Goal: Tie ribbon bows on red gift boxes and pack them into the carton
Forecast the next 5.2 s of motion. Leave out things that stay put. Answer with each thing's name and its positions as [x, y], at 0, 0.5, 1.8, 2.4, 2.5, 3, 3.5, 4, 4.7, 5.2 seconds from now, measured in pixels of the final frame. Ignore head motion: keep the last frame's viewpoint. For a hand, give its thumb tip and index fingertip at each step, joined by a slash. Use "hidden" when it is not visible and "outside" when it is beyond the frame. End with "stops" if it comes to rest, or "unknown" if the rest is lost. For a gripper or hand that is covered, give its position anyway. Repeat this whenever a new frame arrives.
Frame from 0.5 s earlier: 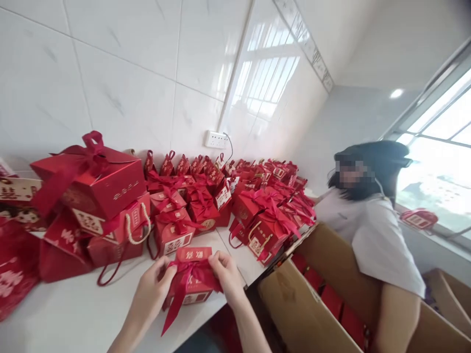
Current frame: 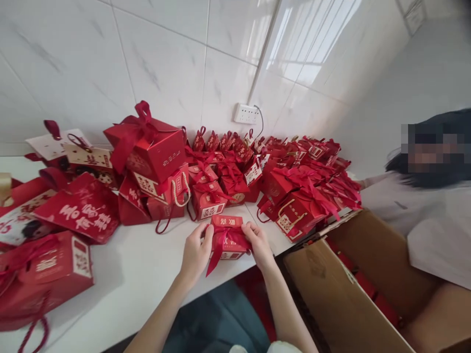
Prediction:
small red gift box with ribbon bow: [227, 237] [228, 238] [228, 238] [230, 239] [230, 239] [231, 239] [230, 240] [230, 242] [230, 241] [243, 237]
left hand: [211, 226]/[212, 237] [212, 226]/[207, 241] [225, 226]/[215, 219] [226, 232]/[217, 226] [226, 231]/[217, 226] [226, 231]/[216, 226] [220, 221]/[211, 225] [214, 228]/[210, 241] [216, 228]/[215, 232] [243, 257]/[248, 259]
right hand: [242, 224]/[249, 237] [243, 225]/[249, 238] [239, 240]/[247, 250] [241, 252]/[250, 265] [241, 254]/[252, 266] [243, 258]/[254, 271] [247, 228]/[254, 248] [244, 230]/[250, 244] [235, 263]/[249, 222] [240, 258]/[260, 220]

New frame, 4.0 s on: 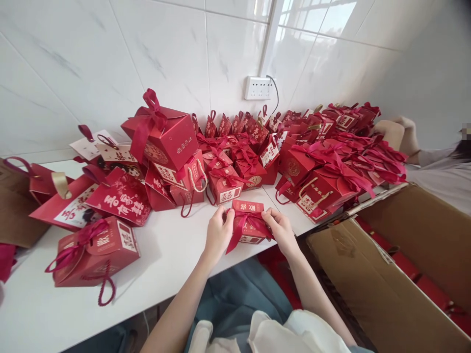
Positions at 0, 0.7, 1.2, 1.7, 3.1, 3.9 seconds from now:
small red gift box with ribbon bow: [249, 222] [249, 221] [261, 217] [271, 223] [270, 225] [264, 221]
left hand: [232, 210]/[230, 221] [234, 210]/[233, 213] [261, 235]/[266, 236] [277, 255]/[279, 254] [275, 255]/[278, 255] [263, 245]/[266, 245]
right hand: [262, 211]/[268, 223] [255, 241]/[267, 203] [259, 236]/[278, 200] [270, 244]/[301, 203] [268, 245]/[299, 204] [263, 240]/[286, 202]

